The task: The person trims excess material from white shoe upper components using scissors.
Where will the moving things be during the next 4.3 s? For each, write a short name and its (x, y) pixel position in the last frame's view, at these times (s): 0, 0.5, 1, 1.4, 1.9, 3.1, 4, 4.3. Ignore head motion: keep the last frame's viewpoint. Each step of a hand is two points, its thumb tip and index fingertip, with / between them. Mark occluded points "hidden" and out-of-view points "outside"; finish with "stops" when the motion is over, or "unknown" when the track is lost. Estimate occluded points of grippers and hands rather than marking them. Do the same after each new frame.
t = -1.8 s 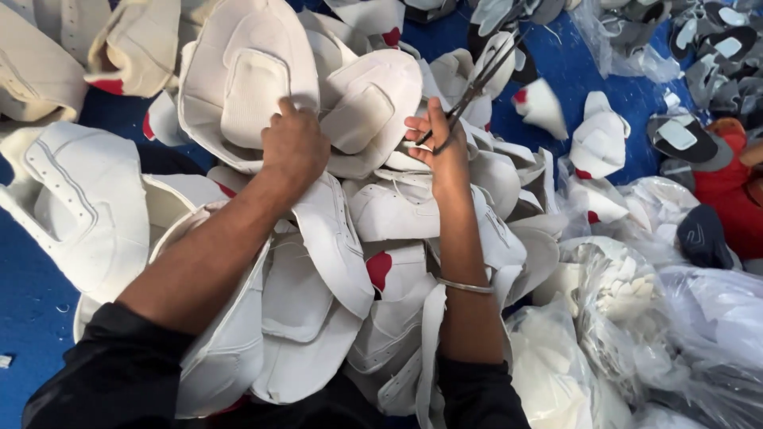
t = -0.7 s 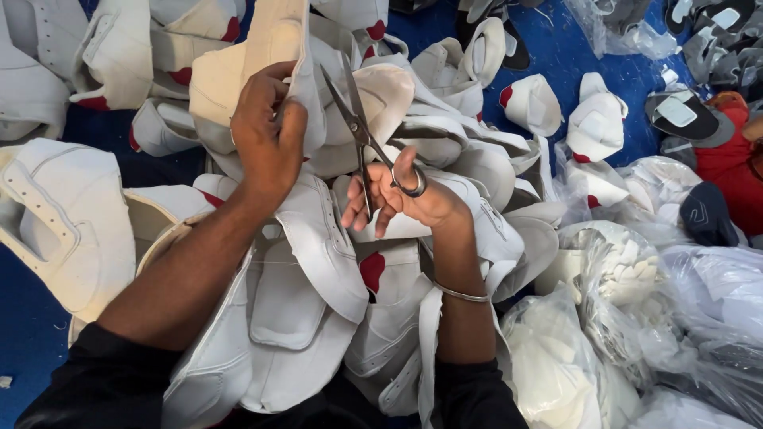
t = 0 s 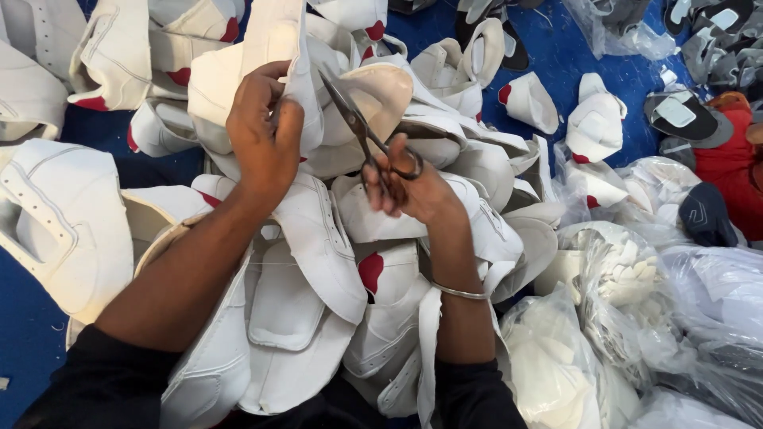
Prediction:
metal scissors: (360, 126) (358, 127) (368, 129) (360, 133) (358, 124) (424, 103) (479, 97) (359, 130)
white shoe upper with red heel patch: (281, 66) (302, 86) (293, 85) (290, 83) (301, 83) (325, 96) (263, 48) (173, 33)
left hand: (288, 101)/(284, 101) (280, 111)/(275, 109) (265, 107)/(259, 98) (263, 102)/(254, 105) (276, 109)/(266, 107) (315, 122)/(297, 96) (260, 65)/(262, 61) (223, 60)/(239, 56)
right hand: (405, 138)/(376, 183) (415, 144)/(359, 194) (442, 140)/(384, 199) (426, 144)/(375, 199) (414, 137)/(367, 189) (385, 143)/(379, 126) (470, 122)/(439, 143) (416, 153)/(357, 199)

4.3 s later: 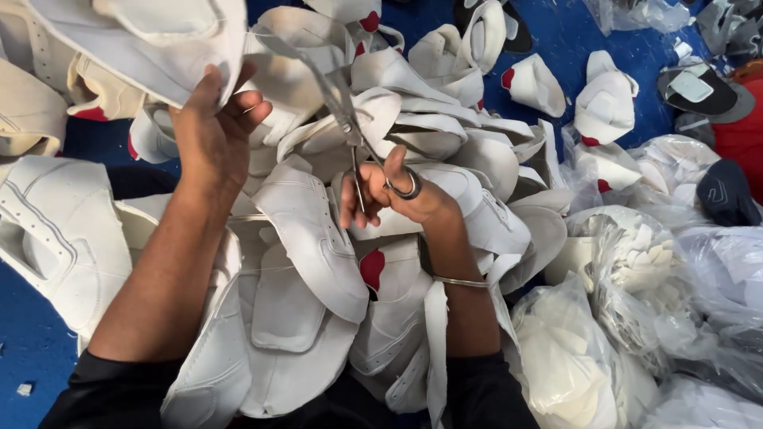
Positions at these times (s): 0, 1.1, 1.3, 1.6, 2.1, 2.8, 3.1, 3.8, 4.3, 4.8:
metal scissors: (349, 129) (358, 133) (330, 141) (352, 143) (399, 105) (490, 113) (507, 145) (475, 136) (490, 133) (502, 138)
white shoe upper with red heel patch: (155, 42) (218, 49) (217, 49) (321, 65) (325, 61) (371, 104) (408, 106) (362, 110) (366, 108) (375, 104)
left hand: (207, 66)/(225, 61) (242, 67)/(273, 76) (239, 65)/(264, 77) (292, 103)/(316, 104) (303, 99)/(302, 87) (263, 86)/(279, 74) (297, 120)/(337, 98) (304, 131)/(328, 107) (294, 103)/(322, 94) (317, 118)/(319, 95)
right hand: (408, 150)/(352, 199) (403, 152)/(360, 194) (384, 167)/(340, 212) (387, 150)/(347, 189) (440, 132)/(372, 154) (466, 143)/(445, 114) (421, 170)/(431, 136) (453, 134)/(429, 114) (448, 146)/(429, 134) (434, 165)/(433, 131)

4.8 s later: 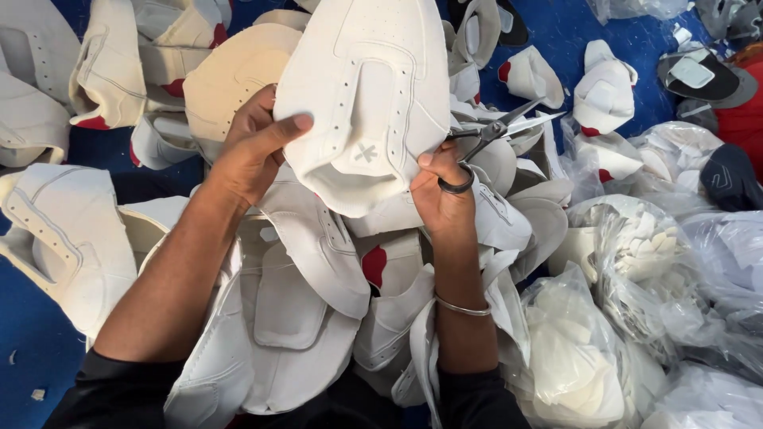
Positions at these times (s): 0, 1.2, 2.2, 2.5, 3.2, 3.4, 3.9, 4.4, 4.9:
metal scissors: (494, 130) (484, 106) (516, 116) (373, 124) (370, 121) (373, 123) (364, 121) stops
white shoe upper with red heel patch: (364, 101) (339, 136) (340, 77) (272, 63) (281, 63) (283, 62) (285, 65) (299, 65) (306, 52)
left hand: (305, 119)/(308, 95) (302, 113)/(314, 104) (284, 102)/(296, 76) (254, 84)/(246, 61) (265, 85)/(251, 69) (267, 88)/(254, 69) (269, 88)/(268, 75) (284, 94)/(287, 88) (288, 95)/(290, 87)
right hand: (426, 160)/(424, 126) (426, 133)/(436, 128) (465, 134)/(461, 138) (357, 164)/(402, 174) (363, 155)/(408, 164) (369, 153)/(407, 163) (351, 161)/(396, 163) (356, 148)/(395, 164) (355, 154)/(389, 164)

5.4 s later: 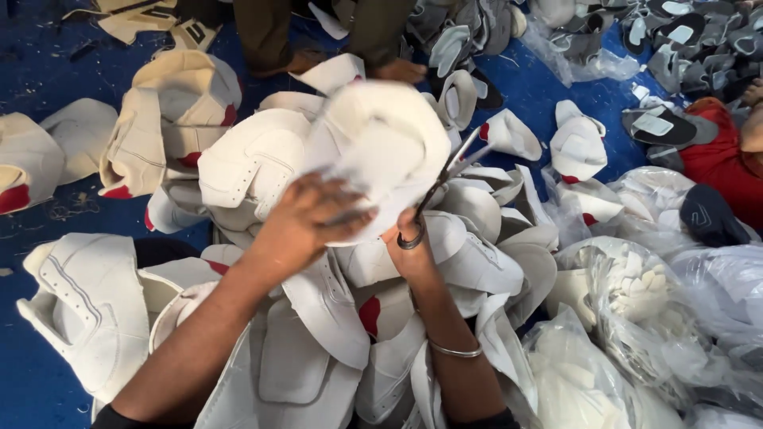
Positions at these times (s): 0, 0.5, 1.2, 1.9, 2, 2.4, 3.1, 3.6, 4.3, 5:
metal scissors: (441, 179) (443, 187) (346, 185) (353, 187) (355, 188) (354, 191) (347, 194) (353, 186) (338, 195) (384, 170)
white shoe upper with red heel patch: (376, 161) (376, 152) (297, 133) (292, 137) (288, 138) (293, 142) (291, 142) (294, 143) (297, 147) (319, 149)
left hand: (337, 226)/(368, 205) (318, 186)/(302, 151) (268, 152)/(271, 150) (258, 152)/(260, 162) (255, 150)/(257, 161) (261, 156)/(259, 158) (261, 156)/(257, 153) (259, 154)/(259, 151) (261, 153)/(264, 158) (282, 175)/(270, 139)
right hand: (410, 214)/(384, 185) (384, 223)/(386, 215) (351, 211)/(372, 193) (376, 205)/(389, 196) (376, 203)/(392, 197) (381, 199)/(393, 197) (356, 212)/(387, 211) (345, 223)/(383, 219) (341, 224)/(380, 222) (363, 202)/(375, 205)

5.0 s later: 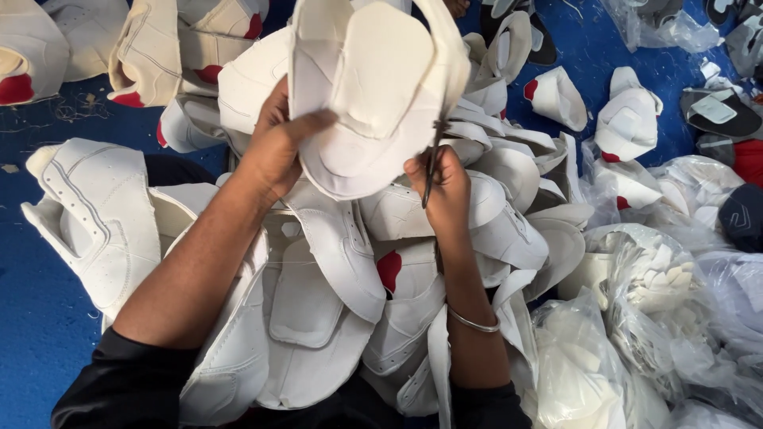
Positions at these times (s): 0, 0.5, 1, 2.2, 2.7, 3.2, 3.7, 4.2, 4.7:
metal scissors: (439, 129) (468, 128) (476, 123) (485, 134) (448, 134) (438, 126) (427, 120) (442, 121) (500, 130)
white shoe upper with red heel patch: (373, 93) (385, 108) (379, 114) (387, 106) (347, 73) (346, 79) (342, 78) (348, 81) (406, 158)
left hand: (331, 115)/(321, 71) (324, 103)/(327, 103) (357, 156)/(354, 120) (349, 123)/(351, 76) (320, 91)/(282, 37) (319, 97)/(287, 35) (317, 97)/(287, 35) (321, 98)/(291, 35) (330, 146)/(334, 174)
right hand: (409, 161)/(419, 166) (416, 156)/(423, 157) (430, 149)/(426, 160) (430, 150)/(431, 155) (405, 166)/(421, 164) (415, 156)/(413, 163) (404, 167)/(406, 171) (421, 162)/(416, 165) (517, 165)/(465, 140)

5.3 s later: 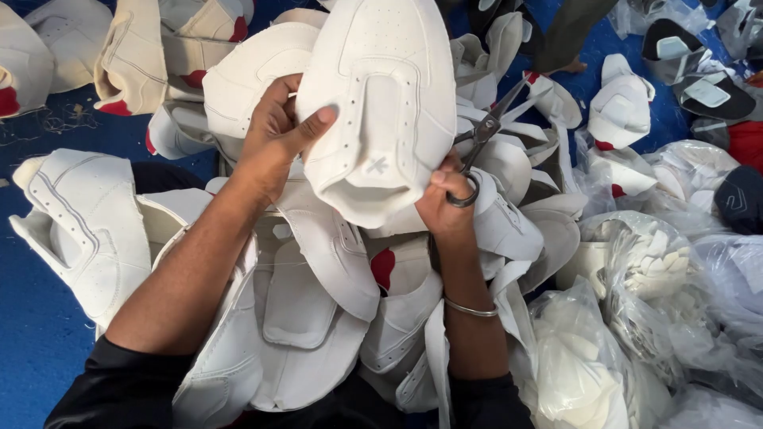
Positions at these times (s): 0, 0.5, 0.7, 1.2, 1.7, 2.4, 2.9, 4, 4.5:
metal scissors: (486, 127) (489, 135) (491, 135) (489, 133) (504, 137) (494, 134) (487, 132) (439, 114) (446, 114)
white shoe upper with red heel patch: (379, 110) (380, 114) (382, 114) (382, 113) (400, 113) (542, 117) (692, 161) (664, 64) (664, 64)
white shoe upper with eyelets: (250, 74) (250, 74) (250, 74) (250, 74) (250, 74) (250, 74) (250, 74) (274, 87) hidden
left hand: (332, 114)/(318, 82) (340, 131)/(345, 90) (357, 134)/(330, 70) (359, 154)/(358, 149) (298, 88)/(300, 78) (301, 106)/(311, 111) (302, 109)/(298, 100) (261, 95)/(236, 50) unknown
right hand: (440, 179)/(429, 137) (421, 177)/(421, 139) (423, 176)/(423, 141) (422, 174)/(422, 134) (459, 166)/(443, 127) (585, 167)/(573, 135) (467, 137)/(447, 152) (411, 136)/(392, 153) (418, 138)/(396, 156)

